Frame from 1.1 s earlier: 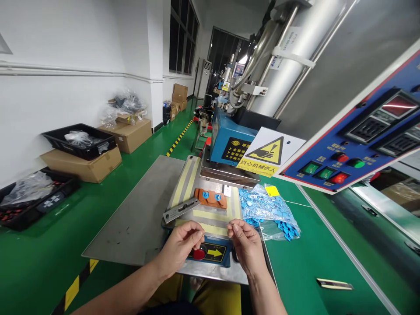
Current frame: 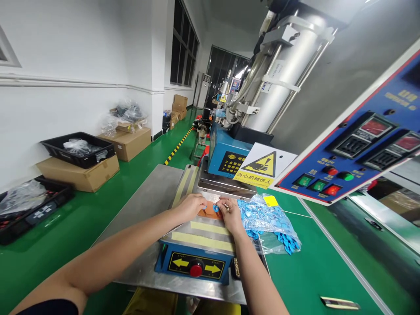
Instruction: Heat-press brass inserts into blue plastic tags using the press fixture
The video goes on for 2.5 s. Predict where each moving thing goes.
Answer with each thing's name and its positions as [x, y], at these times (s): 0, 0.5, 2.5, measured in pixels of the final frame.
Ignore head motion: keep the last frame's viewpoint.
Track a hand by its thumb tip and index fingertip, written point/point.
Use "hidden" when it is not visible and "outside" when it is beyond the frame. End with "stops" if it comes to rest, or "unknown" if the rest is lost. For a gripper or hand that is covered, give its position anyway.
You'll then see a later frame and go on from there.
right hand: [219, 203]/[216, 205] [217, 203]/[214, 206] [225, 210]/[214, 204]

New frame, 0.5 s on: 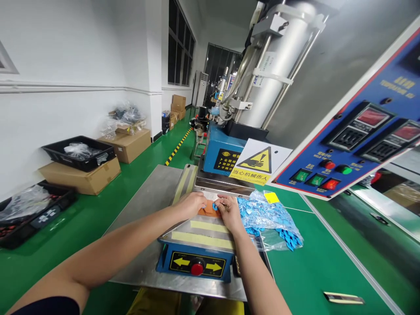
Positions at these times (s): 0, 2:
right hand: [217, 201]/[214, 204] [224, 209]/[214, 203]

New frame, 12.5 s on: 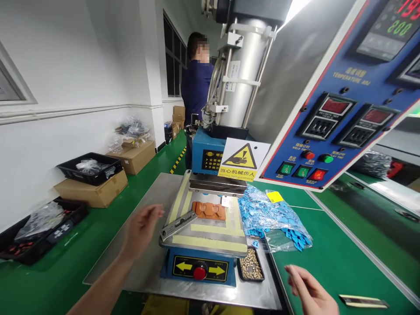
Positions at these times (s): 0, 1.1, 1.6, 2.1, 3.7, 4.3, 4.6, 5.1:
left hand: [160, 209]/[161, 207] [207, 190]/[203, 193] [206, 190]/[203, 193] [205, 196]/[199, 201] outside [271, 245]/[275, 244] [274, 232]/[273, 229] [287, 253]/[284, 250]

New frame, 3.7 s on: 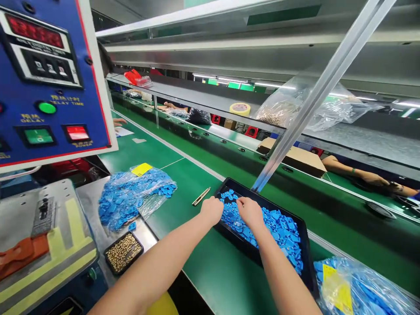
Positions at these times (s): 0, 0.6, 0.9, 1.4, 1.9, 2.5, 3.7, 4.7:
left hand: [226, 205]/[222, 207] [139, 212]/[144, 207] [143, 199]/[144, 196] [158, 205]/[156, 205] [162, 210]/[160, 206] outside outside outside
right hand: [236, 203]/[232, 207] [164, 194]/[164, 192] [166, 196]/[166, 195] [168, 193]/[168, 192] [170, 188]/[170, 185] [133, 207]/[133, 205] outside outside

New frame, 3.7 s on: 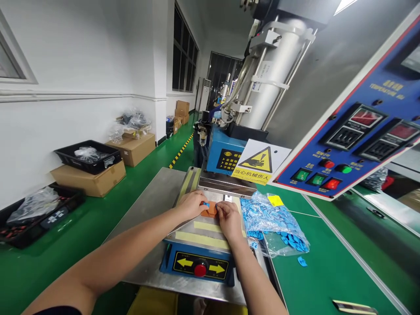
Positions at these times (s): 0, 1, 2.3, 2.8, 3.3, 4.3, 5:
left hand: [208, 206]/[209, 204] [207, 206]/[209, 204] [249, 263]/[252, 262] [250, 263]/[254, 264] unknown
right hand: [220, 207]/[214, 205] [219, 208]/[213, 205] [257, 265]/[252, 258] [258, 267]/[251, 263] [262, 268]/[259, 271] [268, 259]/[265, 258] [222, 244]/[225, 241]

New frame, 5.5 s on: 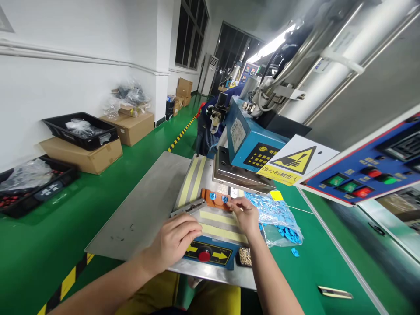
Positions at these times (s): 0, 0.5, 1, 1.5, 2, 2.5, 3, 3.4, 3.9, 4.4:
left hand: [197, 230]/[202, 232] [194, 217]/[197, 220] [199, 205]/[201, 207] [211, 194]/[212, 197] [214, 193]/[216, 196] [214, 192]/[217, 196] [211, 194]/[217, 198] [216, 199]/[218, 196] [214, 197]/[216, 197] [214, 197]/[217, 192]
right hand: [230, 204]/[230, 206] [228, 201]/[226, 201] stops

